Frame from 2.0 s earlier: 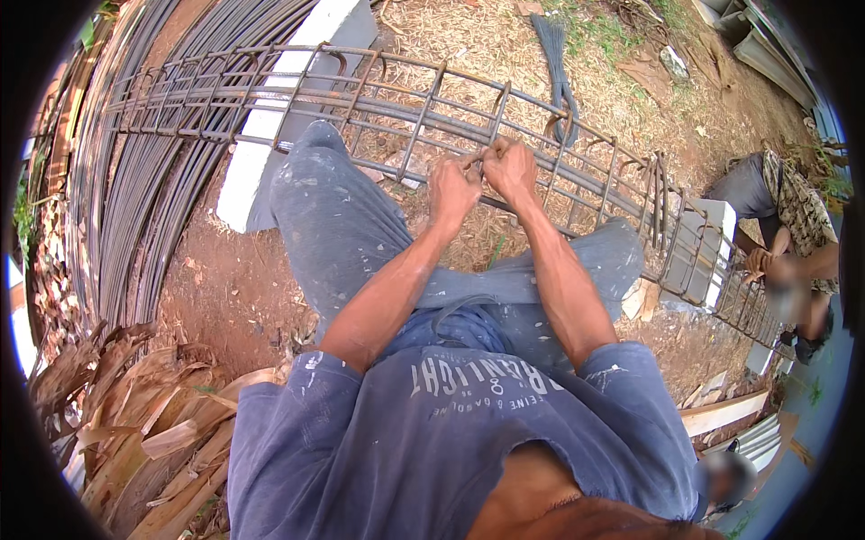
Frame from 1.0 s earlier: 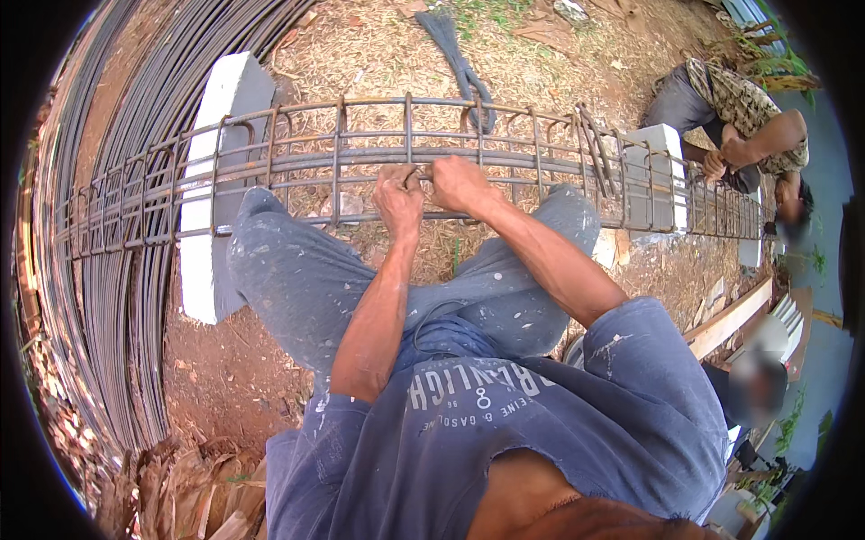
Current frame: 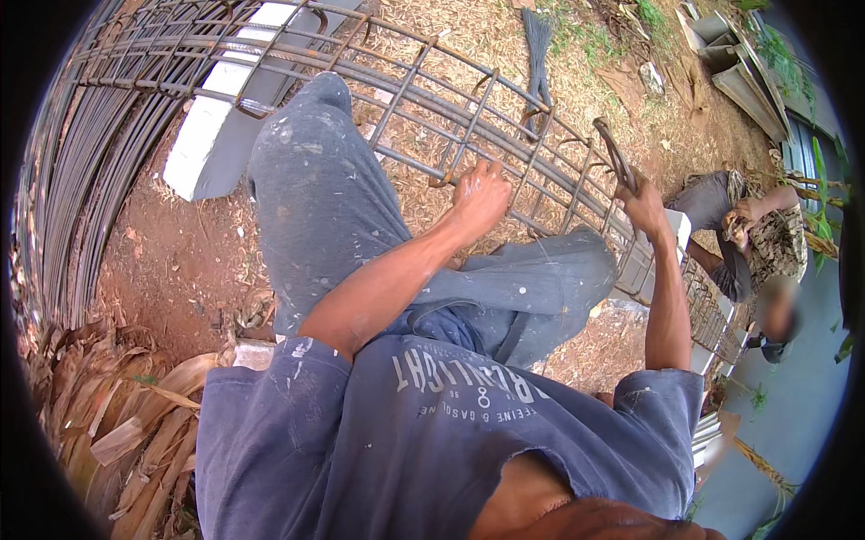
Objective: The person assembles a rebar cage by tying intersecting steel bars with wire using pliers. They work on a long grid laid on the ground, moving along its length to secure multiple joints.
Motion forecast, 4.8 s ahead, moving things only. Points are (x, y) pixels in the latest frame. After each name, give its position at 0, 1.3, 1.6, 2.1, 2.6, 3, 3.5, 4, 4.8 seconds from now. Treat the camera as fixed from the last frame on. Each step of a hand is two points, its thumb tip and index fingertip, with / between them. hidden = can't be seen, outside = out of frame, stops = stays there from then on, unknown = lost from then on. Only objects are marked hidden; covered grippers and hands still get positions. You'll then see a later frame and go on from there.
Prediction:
rusty long-handled pliers: (618, 159) (536, 176) (534, 181) (512, 194) (513, 198) (548, 168) (544, 161) (572, 177) (510, 169)
left hand: (489, 199)/(492, 191) (535, 178)/(541, 157) (530, 196)/(547, 162) (525, 206)/(544, 170) (540, 205)/(531, 184) (538, 187)/(547, 176) (559, 165)/(562, 142) (557, 180)/(567, 170) (443, 193)/(468, 194)
right hand: (621, 188)/(621, 177) (554, 184)/(559, 157) (548, 207)/(558, 211) (521, 198)/(516, 224) (521, 191)/(512, 212) (549, 203)/(574, 179) (558, 206)/(572, 140) (583, 193)/(588, 180) (504, 207)/(510, 206)

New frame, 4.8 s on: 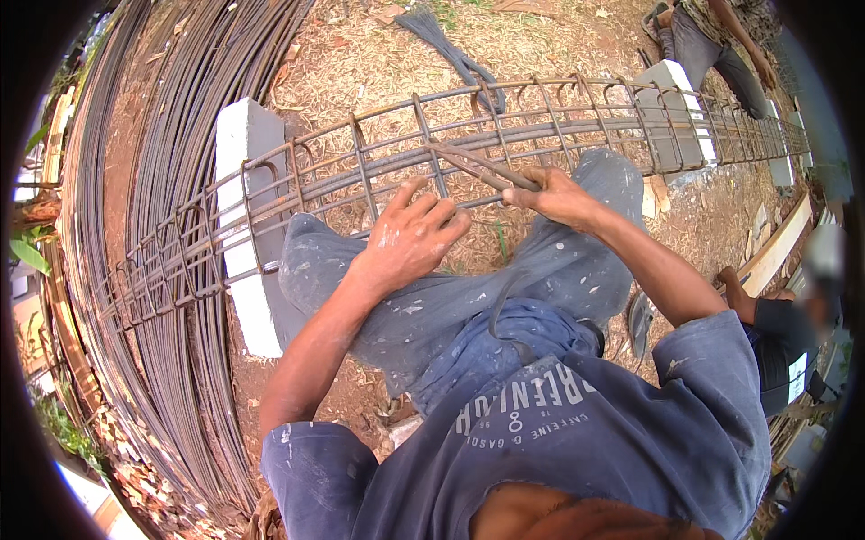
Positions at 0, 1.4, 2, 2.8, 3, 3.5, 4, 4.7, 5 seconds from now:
rusty long-handled pliers: (480, 166) (424, 167) stops
thin tie wire strand: hidden (594, 141) (572, 144) (548, 150) (550, 153) (538, 143) (534, 161) (548, 154) (555, 150)
left hand: (442, 233)/(461, 219) (582, 160)/(574, 159) (573, 163)/(577, 163) (546, 165)/(547, 158) (552, 170)/(553, 167) (520, 143)/(517, 143) (538, 176)/(531, 168) (546, 169)/(544, 168) (545, 149)/(544, 151)
right hand: (500, 200)/(510, 189) (614, 121)/(599, 108) (561, 131)/(561, 129) (552, 143)/(544, 140) (549, 145)/(542, 144) (546, 146)/(545, 137) (543, 155)/(538, 152) (555, 158)/(542, 144) (558, 164)/(551, 142)

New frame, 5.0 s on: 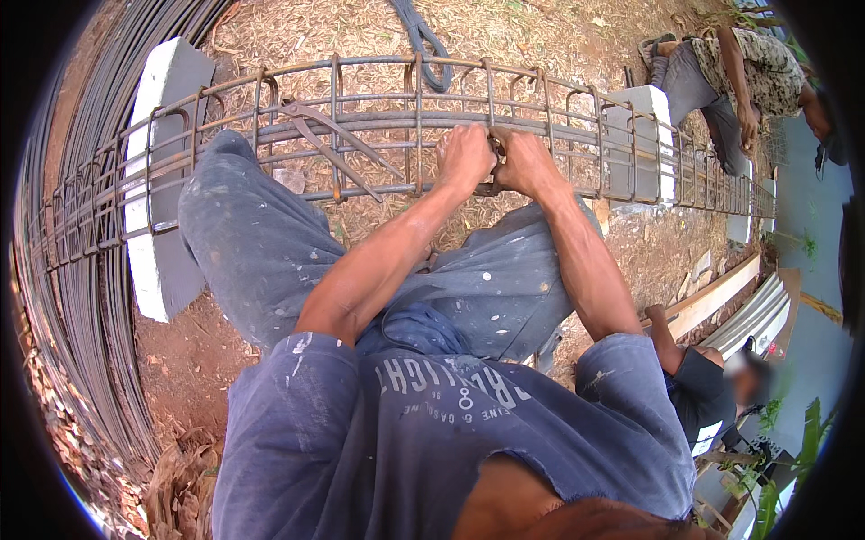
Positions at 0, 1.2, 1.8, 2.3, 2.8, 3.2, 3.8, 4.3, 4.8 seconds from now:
rusty long-handled pliers: (333, 142) (333, 142) (333, 142) (512, 96) (537, 135) (537, 138) (549, 182) (558, 155) (547, 105)
thin tie wire strand: (495, 147) (546, 183) (472, 253) (604, 213) (600, 210) hidden hidden hidden (763, 286)
left hand: (484, 144)/(482, 145) (504, 168)/(504, 146) (537, 181)/(507, 144) (561, 187)/(562, 166) (567, 193)/(567, 168) (568, 193)/(568, 168) (575, 198)/(577, 164) (584, 173)/(576, 131) (570, 124)/(552, 95)
right hand: (493, 164)/(493, 138) (513, 126)/(516, 125) (375, 189)/(382, 121) (572, 122)/(555, 104) (617, 143)/(570, 112) (613, 135)/(587, 107) (576, 199)/(587, 221) (584, 160)/(596, 175) (588, 86)/(575, 68)

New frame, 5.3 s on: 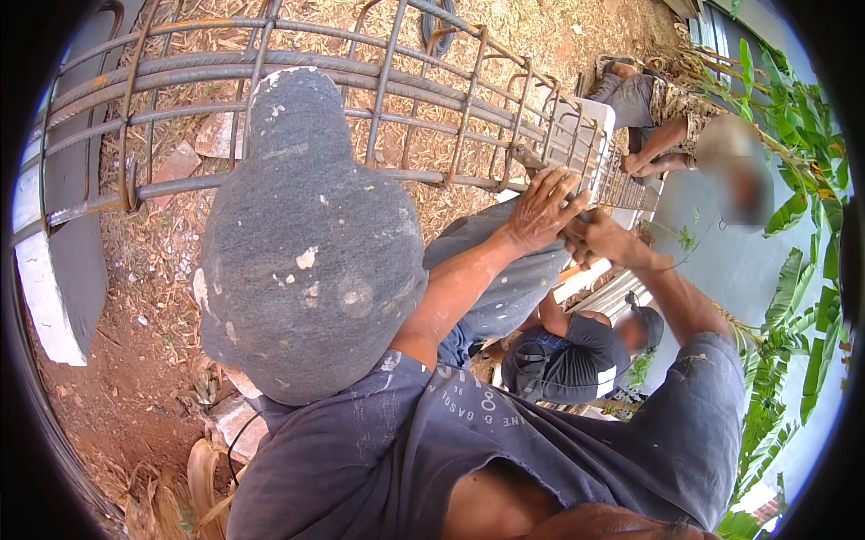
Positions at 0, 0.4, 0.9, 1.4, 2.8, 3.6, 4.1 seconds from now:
rusty long-handled pliers: (551, 186) (554, 189) (576, 171) (572, 168) (587, 171) (577, 170) (579, 155)
thin tie wire strand: (676, 259) (680, 238) (687, 192) (728, 255) hidden hidden hidden
left hand: (572, 213)/(591, 193) (570, 199)/(589, 172) (576, 179)/(592, 152) (575, 193)/(594, 165) (583, 172)/(587, 162) (576, 174)/(590, 152) (580, 166)/(584, 141)
right hand: (568, 219)/(568, 237) (578, 204)/(577, 211) (594, 185)/(600, 176) (589, 193)/(597, 205) (607, 213)/(622, 159) (586, 186)/(599, 201) (597, 189)/(608, 130)

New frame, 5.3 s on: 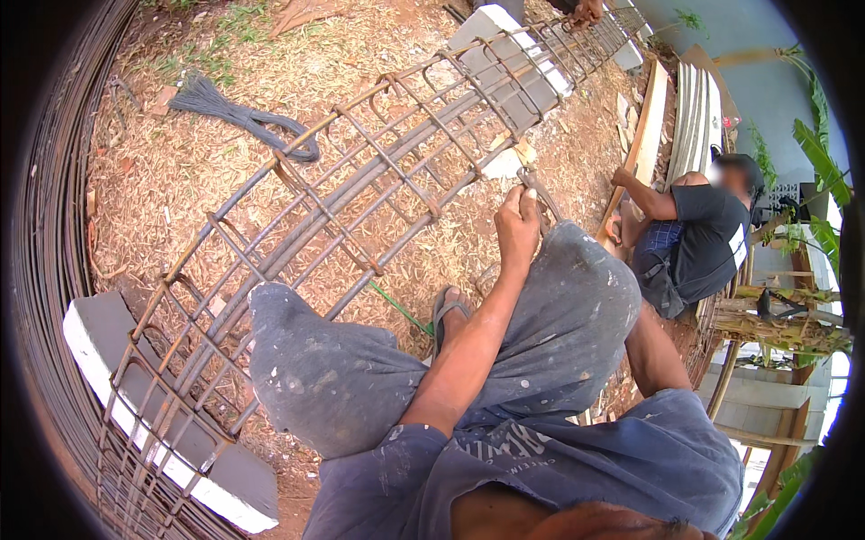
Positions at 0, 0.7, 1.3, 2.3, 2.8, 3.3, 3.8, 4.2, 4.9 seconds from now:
rusty long-handled pliers: (541, 196) (507, 233) (496, 256) stops
left hand: (531, 191)/(528, 188) (510, 198)/(513, 188) (469, 76)/(473, 73) (483, 100)/(474, 97) (483, 86)/(475, 95) (469, 79)/(472, 89) (467, 162)/(469, 157) (471, 128)/(457, 130) (453, 133)/(448, 128)
right hand: (590, 237)/(577, 257) (535, 223)/(520, 226) (547, 163)/(537, 156) (490, 130)/(474, 127) (490, 139)/(482, 144) (487, 135)/(471, 135) (482, 137)/(483, 141) stops

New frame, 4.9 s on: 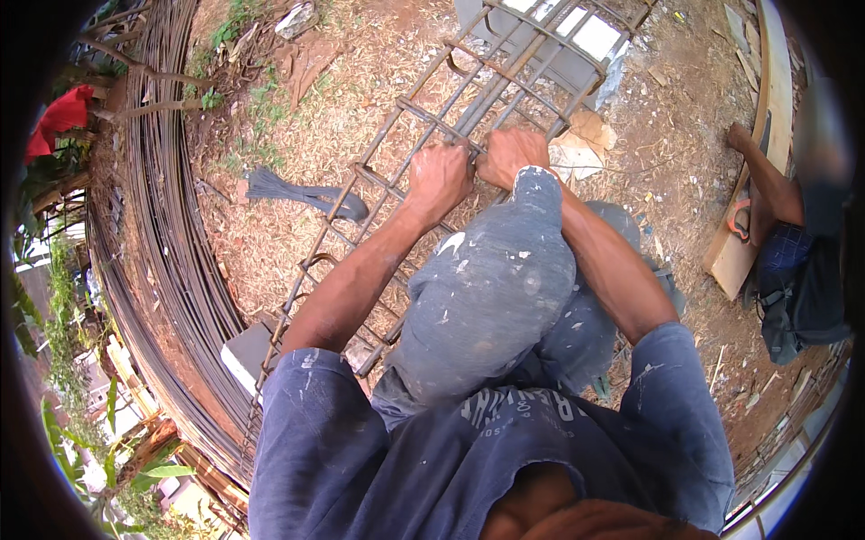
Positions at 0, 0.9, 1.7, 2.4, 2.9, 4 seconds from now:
rusty long-handled pliers: (594, 248) (594, 248) (594, 248) (594, 248) (594, 248) (661, 131)
thin tie wire strand: (478, 154) (578, 163) (497, 159) (584, 282) (585, 171) (524, 182)
left hand: (457, 171)/(452, 165) (467, 159)/(470, 150) (487, 162)/(469, 126) (474, 152)/(476, 133) (467, 154)/(466, 149) (531, 208)/(536, 189)
right hand: (486, 162)/(498, 159) (492, 157)/(505, 154) (494, 164)/(493, 162) (518, 167)/(507, 169) (608, 258)/(611, 265) (687, 171)/(648, 123)

